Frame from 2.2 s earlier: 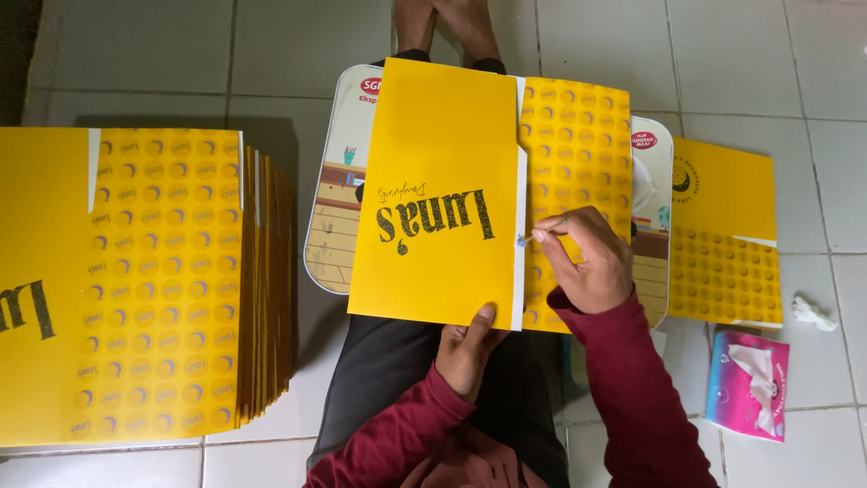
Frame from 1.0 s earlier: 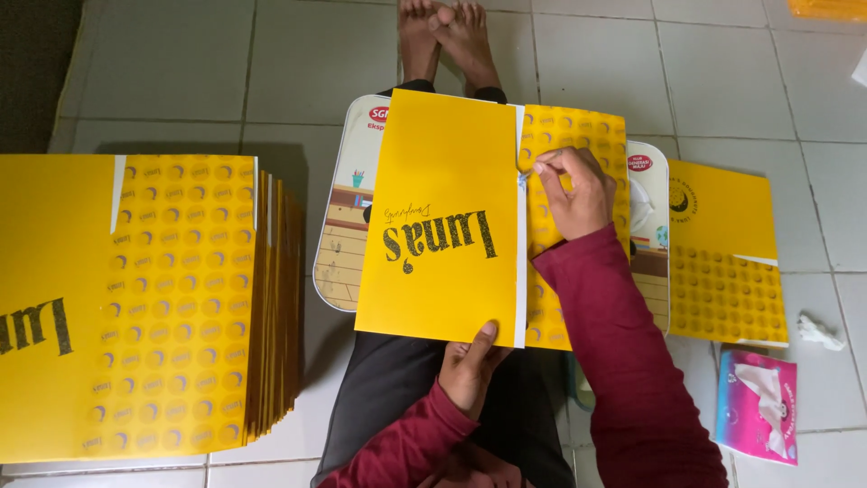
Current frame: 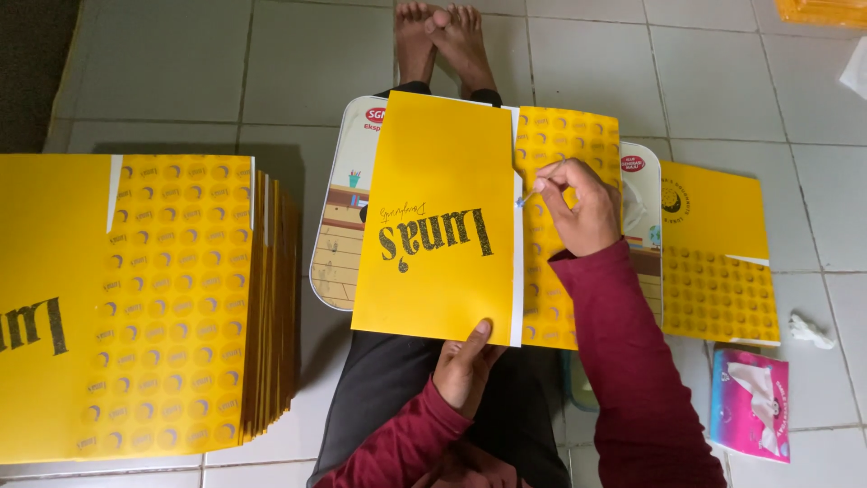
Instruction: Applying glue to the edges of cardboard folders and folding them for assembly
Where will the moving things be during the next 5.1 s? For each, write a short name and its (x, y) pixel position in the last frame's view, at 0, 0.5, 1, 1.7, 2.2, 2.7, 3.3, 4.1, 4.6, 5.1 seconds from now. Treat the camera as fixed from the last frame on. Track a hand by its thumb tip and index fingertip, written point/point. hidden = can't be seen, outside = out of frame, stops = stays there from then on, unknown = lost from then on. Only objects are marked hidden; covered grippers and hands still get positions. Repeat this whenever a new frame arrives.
yellow Luna's cardboard folder: (490, 222) (493, 224) (508, 220) (531, 218) (531, 219) (506, 217) (501, 205) (504, 202) (501, 205) (505, 212)
blue-tipped glue applicator stick: (535, 192) (535, 203) (756, 382) (601, 370) (658, 366) (618, 365) (559, 292) (557, 285) (562, 343) (558, 355)
left hand: (487, 323)/(501, 307) (486, 324)/(490, 298) (479, 310)/(497, 306) (506, 317)/(516, 293) (502, 329)/(507, 295) (498, 334)/(491, 295) (500, 331)/(496, 294) (504, 329)/(502, 291) (502, 328)/(500, 295) (500, 329)/(506, 331)
right hand: (541, 180)/(543, 181) (536, 193)/(542, 203) (790, 387)/(797, 446) (602, 358)/(604, 364) (663, 371)/(666, 387) (651, 356)/(658, 353) (575, 284)/(579, 278) (568, 275)/(573, 269) (577, 332)/(578, 326) (581, 364)/(590, 368)

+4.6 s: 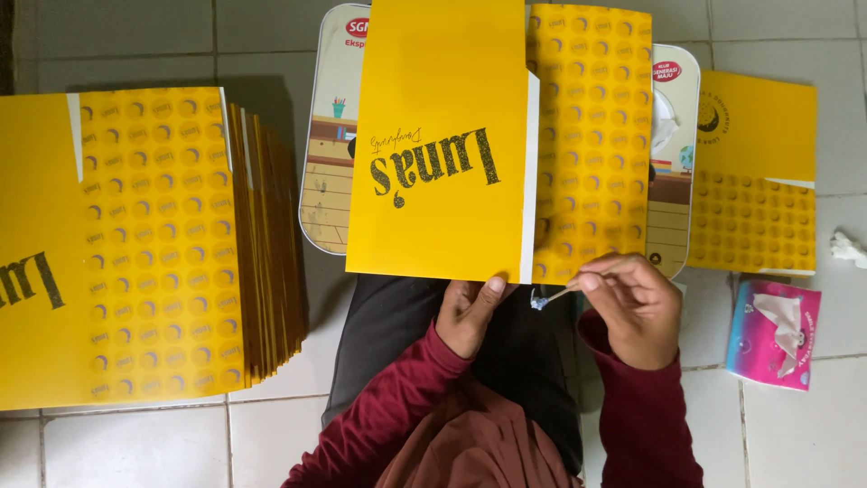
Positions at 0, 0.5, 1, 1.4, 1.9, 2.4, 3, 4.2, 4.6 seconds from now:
yellow Luna's cardboard folder: (500, 138) (503, 147) (503, 148) (504, 151) (499, 154) (498, 150) (492, 145) (503, 151) (503, 157)
blue-tipped glue applicator stick: (565, 291) (556, 307) (552, 314) (550, 318) (566, 307) (558, 253) (549, 196) (573, 49) (863, 322)
left hand: (501, 276)/(499, 240) (498, 278)/(504, 279) (498, 274)/(489, 287) (499, 274)/(492, 294) (503, 280)/(503, 264) (507, 279)/(502, 255) (502, 280)/(498, 246) (499, 287)/(498, 257) (501, 286)/(502, 258)
right hand: (582, 280)/(583, 273) (581, 317)/(591, 322) (559, 320)/(571, 323) (552, 330)/(560, 342) (581, 308)/(589, 307) (574, 247)/(574, 246) (563, 190)/(564, 187) (596, 37)/(593, 47) outside

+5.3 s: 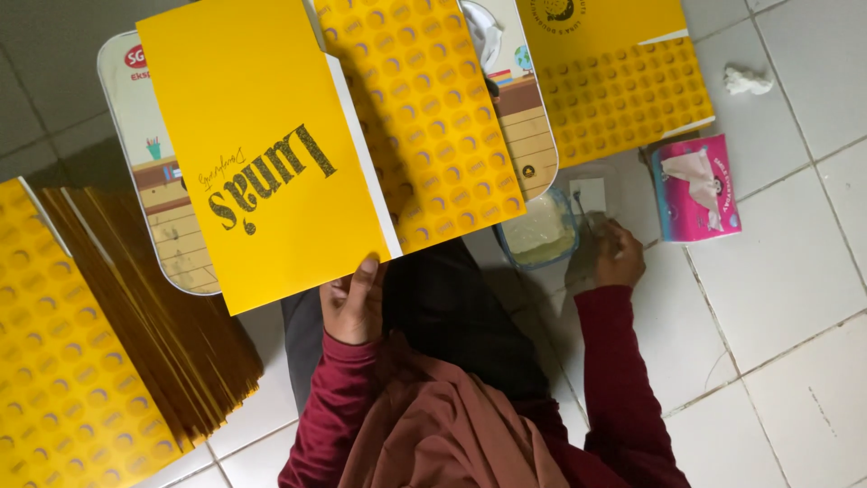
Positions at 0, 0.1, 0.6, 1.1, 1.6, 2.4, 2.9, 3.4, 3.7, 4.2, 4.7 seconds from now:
yellow Luna's cardboard folder: (332, 129) (333, 132) (331, 120) (323, 118) (297, 119) (285, 117) (316, 104) (295, 105) (255, 109) (252, 121) (253, 122)
white tissue sheet: (484, 38) (484, 38) (484, 38) (484, 38) (484, 38) (484, 38) (484, 38) (484, 38) (469, 23) (432, 254) (325, 215)
small crumpled tissue wad: (629, 275) (636, 271) (555, 322) hidden hidden hidden hidden hidden hidden hidden hidden
left hand: (371, 255)/(350, 227) (375, 250)/(350, 223) (373, 250)/(349, 221) (364, 260)/(340, 226) (349, 260)/(347, 236) (330, 259)/(323, 301) (349, 249)/(336, 220) (348, 241)/(330, 224) (321, 232)/(331, 250) (318, 237)/(314, 276) (325, 235)/(311, 203)
right hand: (609, 239)/(608, 228) (629, 258)/(629, 248) (561, 309)/(560, 302) (455, 250)/(456, 240) (451, 251)/(443, 240) (499, 272)/(490, 261) (545, 337)/(538, 318) (502, 42)/(519, 24) (506, 20)/(505, 15) (438, 224)/(449, 197) (321, 203)/(299, 201)

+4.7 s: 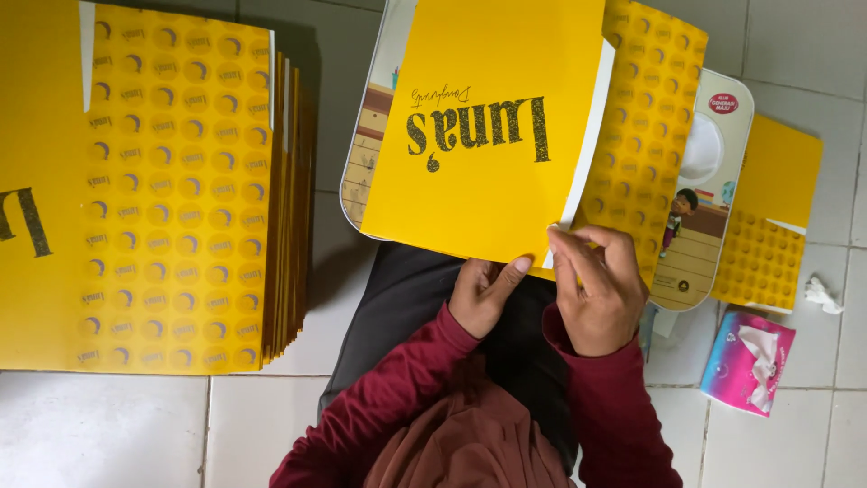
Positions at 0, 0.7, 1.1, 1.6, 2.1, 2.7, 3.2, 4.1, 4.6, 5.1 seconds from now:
white tissue sheet: (569, 252) (542, 295) (575, 254) (569, 276) (593, 266) (573, 274) (667, 293) (604, 242) (608, 275) (715, 143)
left hand: (530, 259)/(535, 225) (521, 264)/(528, 237) (527, 257)/(534, 224) (526, 257)/(535, 225) (526, 256)/(537, 231) (526, 256)/(536, 228) (525, 261)/(537, 247) (523, 255)/(530, 225) (522, 258)/(529, 227) (523, 259)/(533, 249)
right hand: (559, 236)/(552, 226) (537, 293)/(529, 285) (562, 234)/(553, 226) (551, 258)/(542, 252) (571, 248)/(563, 237) (553, 254)/(545, 248) (626, 265)/(630, 263) (600, 193)/(584, 176) (609, 228)/(592, 213) (739, 125)/(733, 116)

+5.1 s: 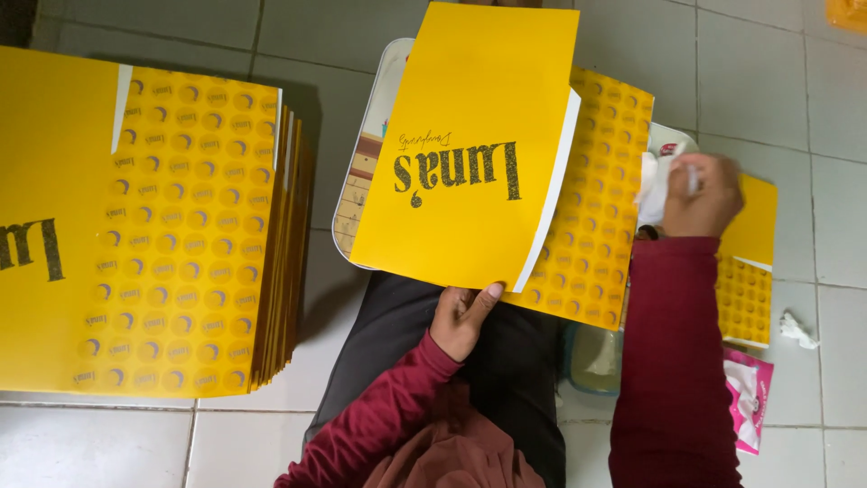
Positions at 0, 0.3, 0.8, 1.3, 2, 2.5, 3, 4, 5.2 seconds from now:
yellow Luna's cardboard folder: (505, 165) (506, 172) (518, 181) (506, 173) (520, 174) (515, 178) stops
white tissue sheet: (658, 184) (666, 203) stops
left hand: (500, 287)/(509, 278) (499, 287)/(509, 274) (496, 293)/(506, 268) (483, 283)/(483, 257) (493, 289)/(495, 264) (491, 290)/(495, 272) (493, 292)/(498, 279) (496, 290)/(497, 265) (523, 223)/(526, 192)
right hand: (686, 171)/(680, 163) (675, 189)/(666, 177) (530, 350)/(518, 325) (567, 322)/(568, 317) (548, 320)/(586, 291) (543, 314)/(580, 286) (542, 310)/(573, 281) (519, 292)/(506, 302) (519, 309)/(509, 309)

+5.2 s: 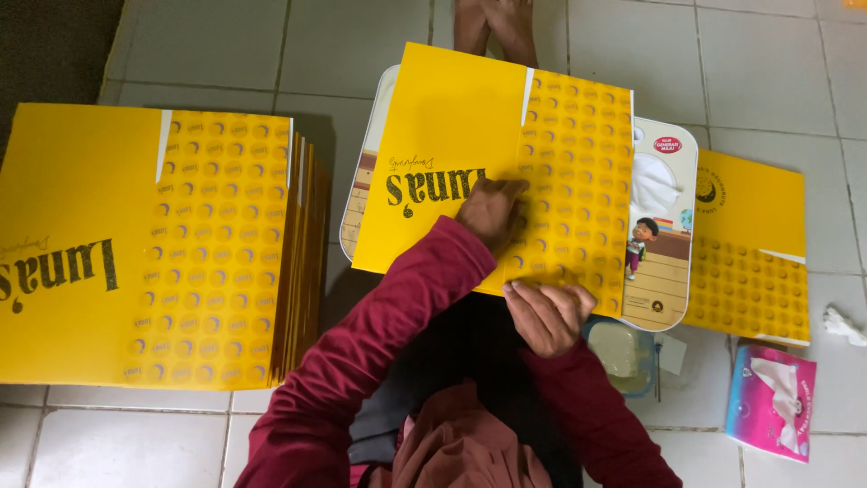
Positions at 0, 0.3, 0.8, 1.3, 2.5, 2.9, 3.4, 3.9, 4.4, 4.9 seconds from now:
left hand: (523, 218)/(524, 189) (518, 216)/(521, 214) (514, 220)/(519, 200) (521, 248)/(522, 200) (520, 260)/(523, 200) (514, 267)/(517, 200) (521, 269)/(522, 182) (513, 271)/(520, 183) (510, 272)/(520, 189) (510, 276)/(518, 190)
right hand: (508, 290)/(500, 292) (503, 284)/(498, 291) (502, 283)/(498, 289) (505, 285)/(499, 284) (549, 78)/(583, 71) (545, 84)/(580, 75) (547, 84)/(581, 74) (546, 87)/(580, 74) (604, 82)/(618, 59) (568, 87)/(577, 63)

